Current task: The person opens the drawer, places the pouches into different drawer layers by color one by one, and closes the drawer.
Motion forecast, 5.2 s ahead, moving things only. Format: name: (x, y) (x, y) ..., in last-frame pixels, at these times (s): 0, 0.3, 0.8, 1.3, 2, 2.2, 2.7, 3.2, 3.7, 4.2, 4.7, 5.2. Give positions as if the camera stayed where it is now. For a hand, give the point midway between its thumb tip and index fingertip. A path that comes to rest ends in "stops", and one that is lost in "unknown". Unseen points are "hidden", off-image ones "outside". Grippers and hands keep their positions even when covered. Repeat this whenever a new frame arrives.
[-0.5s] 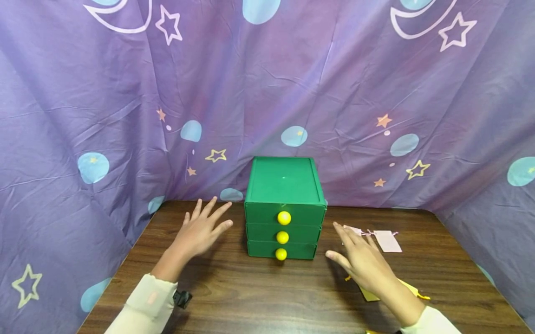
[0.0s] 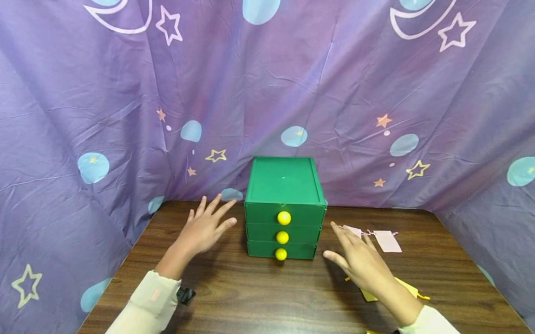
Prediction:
right hand: (334, 236) (332, 236) (328, 236) (326, 236) stops

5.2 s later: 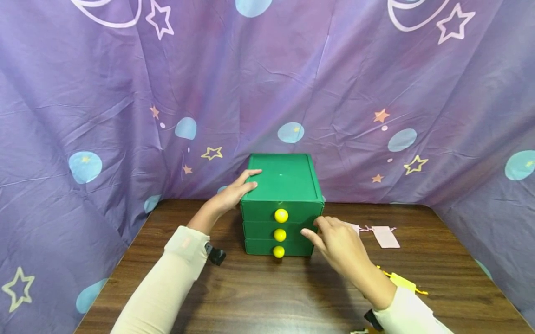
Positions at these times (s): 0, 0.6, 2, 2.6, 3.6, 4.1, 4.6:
right hand: (316, 229) (299, 224) (287, 210) (286, 210) (286, 213) (287, 216) (287, 219)

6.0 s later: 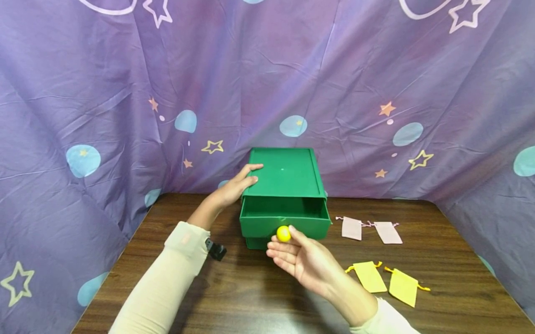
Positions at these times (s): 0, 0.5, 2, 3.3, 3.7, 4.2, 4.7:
right hand: (289, 229) (290, 235) (288, 246) (312, 253) (325, 253) (336, 246) (345, 239)

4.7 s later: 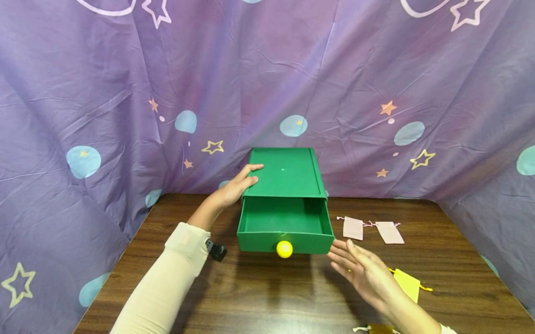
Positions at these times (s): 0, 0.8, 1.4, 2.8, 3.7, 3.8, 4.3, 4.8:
right hand: (346, 239) (354, 233) (358, 228) (356, 224) (358, 224) (357, 225) (357, 230) (356, 233)

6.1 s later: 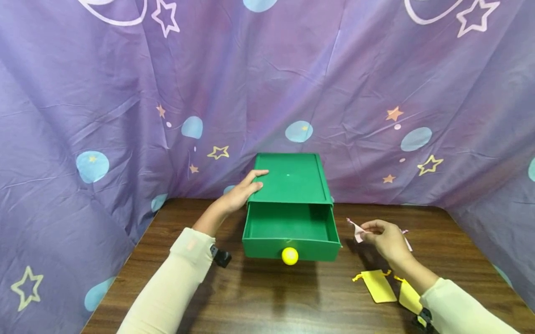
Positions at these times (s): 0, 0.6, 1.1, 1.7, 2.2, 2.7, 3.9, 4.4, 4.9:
pink drawstring pouch: (359, 232) (362, 228) (362, 227) (360, 224) (357, 221) (351, 218) (320, 211) (299, 218) (286, 218)
right hand: (366, 231) (370, 227) (370, 224) (367, 221) (365, 217) (361, 215) (329, 212) (311, 214) (300, 213)

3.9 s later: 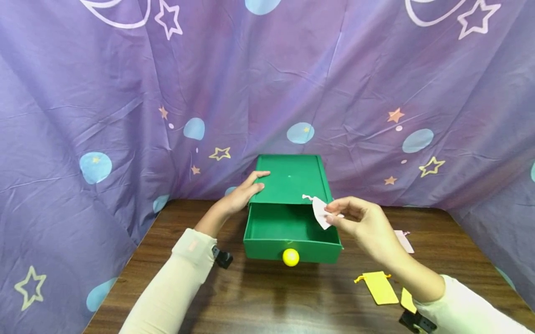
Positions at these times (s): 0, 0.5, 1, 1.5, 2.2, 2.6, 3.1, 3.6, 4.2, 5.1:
pink drawstring pouch: (322, 212) (301, 219) (288, 219) (276, 224) (267, 229) stops
right hand: (331, 213) (312, 215) (302, 214) (288, 215) (282, 221) (284, 218) (288, 216) (293, 213) (312, 208) (337, 206)

